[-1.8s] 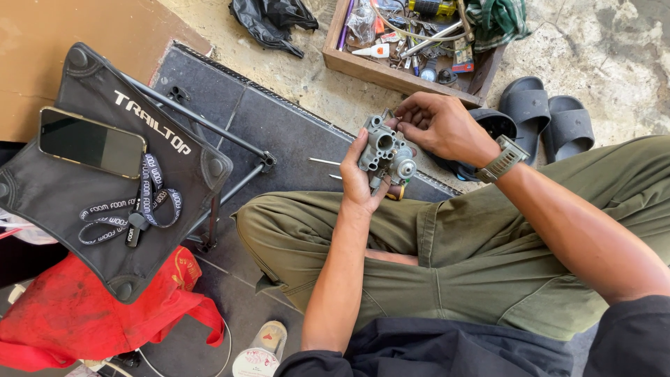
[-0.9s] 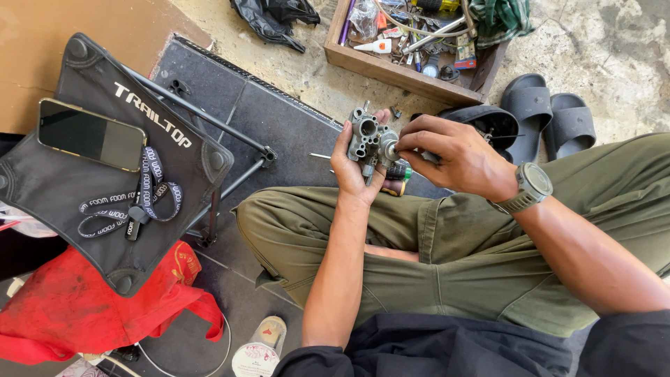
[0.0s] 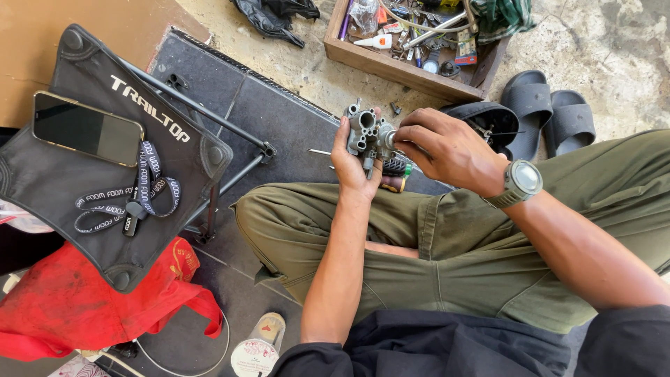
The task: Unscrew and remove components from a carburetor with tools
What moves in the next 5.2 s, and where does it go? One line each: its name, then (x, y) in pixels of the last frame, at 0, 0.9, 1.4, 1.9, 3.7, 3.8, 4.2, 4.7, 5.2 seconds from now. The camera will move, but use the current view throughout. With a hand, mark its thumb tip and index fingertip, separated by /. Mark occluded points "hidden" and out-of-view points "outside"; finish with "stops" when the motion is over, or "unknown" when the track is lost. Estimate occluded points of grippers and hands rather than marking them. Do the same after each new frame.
grey metal carburetor: (370, 136) (371, 135) (367, 134) (345, 132) (362, 131) (363, 131) (376, 150) (396, 162) (394, 159)
yellow and black screwdriver: hidden hidden hidden hidden hidden hidden outside (558, 99) (521, 139)
left hand: (347, 120)/(366, 110) (345, 115)/(359, 113) (344, 114)/(359, 111) (315, 117)/(334, 106) (336, 114)/(367, 106) (337, 115)/(368, 107) (349, 132)/(383, 126) (376, 142)/(407, 137) (371, 140)/(404, 134)
right hand: (398, 142)/(396, 139) (400, 143)/(413, 139) (401, 142)/(402, 139) (395, 139)/(398, 128) unknown

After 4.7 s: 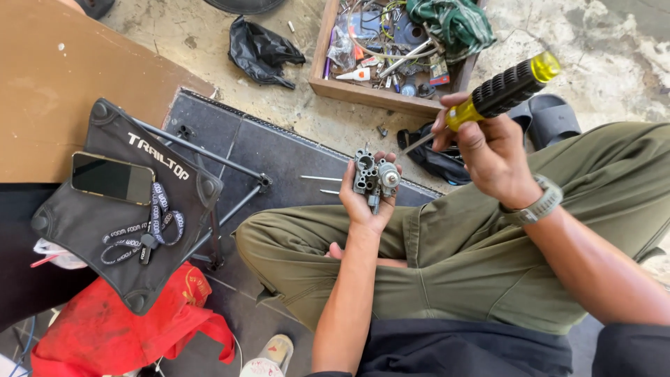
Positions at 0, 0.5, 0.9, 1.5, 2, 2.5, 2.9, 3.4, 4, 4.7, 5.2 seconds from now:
yellow and black screwdriver: (486, 102) (455, 140) (448, 142) (434, 146) (420, 151) (415, 159) (412, 161) (423, 152) (425, 145) (436, 150) (433, 140)
right hand: (464, 124)/(443, 102) (427, 165)/(417, 137) (420, 167)/(416, 141) (404, 167)/(403, 140) (398, 171)/(394, 167) (392, 172)/(391, 172) (392, 176)/(397, 177) (392, 171)/(394, 169) (399, 166)/(392, 162) (392, 173)/(394, 164) (397, 166)/(392, 152)

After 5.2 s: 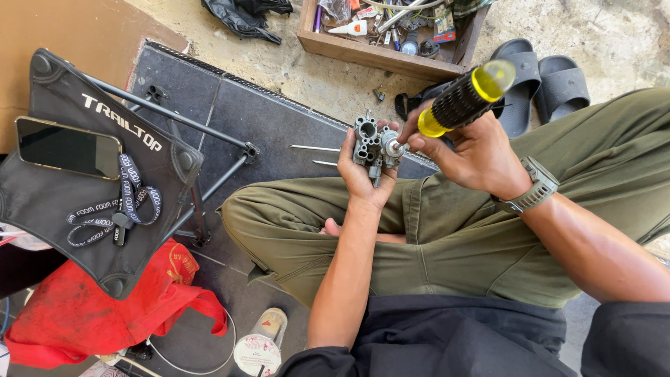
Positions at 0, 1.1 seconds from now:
yellow and black screwdriver: (451, 108) (465, 111)
right hand: (407, 138)/(401, 121) (422, 139)/(431, 103)

